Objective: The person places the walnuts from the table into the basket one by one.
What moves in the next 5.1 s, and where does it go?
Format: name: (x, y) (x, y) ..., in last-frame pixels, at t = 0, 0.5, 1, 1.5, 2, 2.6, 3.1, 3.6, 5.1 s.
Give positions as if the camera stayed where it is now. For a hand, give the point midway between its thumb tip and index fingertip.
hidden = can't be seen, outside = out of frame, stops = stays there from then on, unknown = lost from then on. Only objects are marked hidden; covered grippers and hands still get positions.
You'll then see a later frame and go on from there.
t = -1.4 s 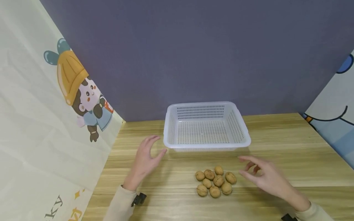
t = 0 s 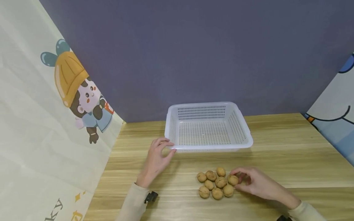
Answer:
brown walnut: (233, 180) (235, 159) (226, 120) (216, 106) (216, 117) (214, 123) stops
right hand: (234, 183) (237, 161) (228, 122) (216, 106) (218, 117) (215, 124) (213, 115) (216, 134) (223, 172)

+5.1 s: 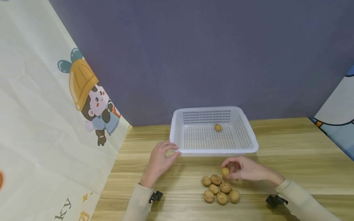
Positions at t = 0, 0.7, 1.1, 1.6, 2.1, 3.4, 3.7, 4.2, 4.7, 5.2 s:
brown walnut: (225, 171) (220, 147) (216, 120) (208, 111) (207, 125) (207, 131) stops
right hand: (227, 174) (224, 147) (217, 119) (209, 111) (209, 125) (204, 124) (206, 146) (211, 179) stops

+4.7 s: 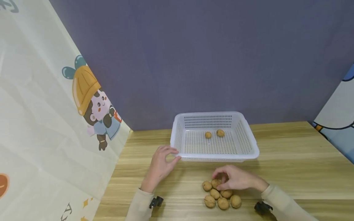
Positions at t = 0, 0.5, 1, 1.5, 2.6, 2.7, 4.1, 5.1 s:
brown walnut: (216, 184) (215, 181) (214, 162) (203, 130) (211, 127) (212, 127) hidden (213, 130)
right hand: (216, 186) (216, 183) (215, 164) (205, 132) (212, 126) (213, 127) (205, 143) (206, 191)

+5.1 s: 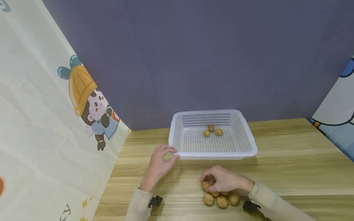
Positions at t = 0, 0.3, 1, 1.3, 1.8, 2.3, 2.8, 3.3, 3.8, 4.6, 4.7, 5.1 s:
brown walnut: (206, 185) (204, 182) (193, 139) (194, 122) (201, 122) (202, 127) (201, 131) stops
right hand: (205, 189) (204, 186) (194, 141) (194, 123) (200, 122) (201, 126) (201, 131) (200, 127) (199, 129) (213, 179) (216, 182) (225, 186)

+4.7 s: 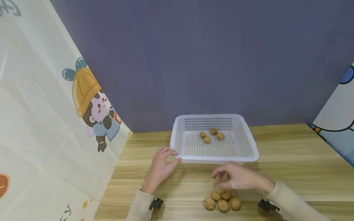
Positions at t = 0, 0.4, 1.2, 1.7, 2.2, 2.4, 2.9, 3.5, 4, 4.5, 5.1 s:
brown walnut: (226, 195) (226, 195) (225, 194) (225, 185) (220, 157) (218, 141) (212, 122) (212, 130) (211, 135) (213, 138) (213, 138)
right hand: (217, 185) (225, 189) (227, 196) (230, 187) (225, 157) (222, 140) (213, 121) (213, 129) (210, 135) (212, 132) (206, 138)

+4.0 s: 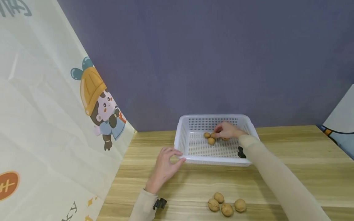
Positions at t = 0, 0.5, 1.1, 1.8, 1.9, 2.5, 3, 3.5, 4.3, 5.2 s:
brown walnut: (218, 198) (218, 198) (218, 198) (218, 198) (218, 198) (219, 201) (217, 196) (216, 176) (209, 129) (211, 132)
right hand: (215, 135) (217, 132) (211, 138) (215, 195) (215, 199) (218, 205) (218, 199) (217, 179) (209, 130) (212, 132)

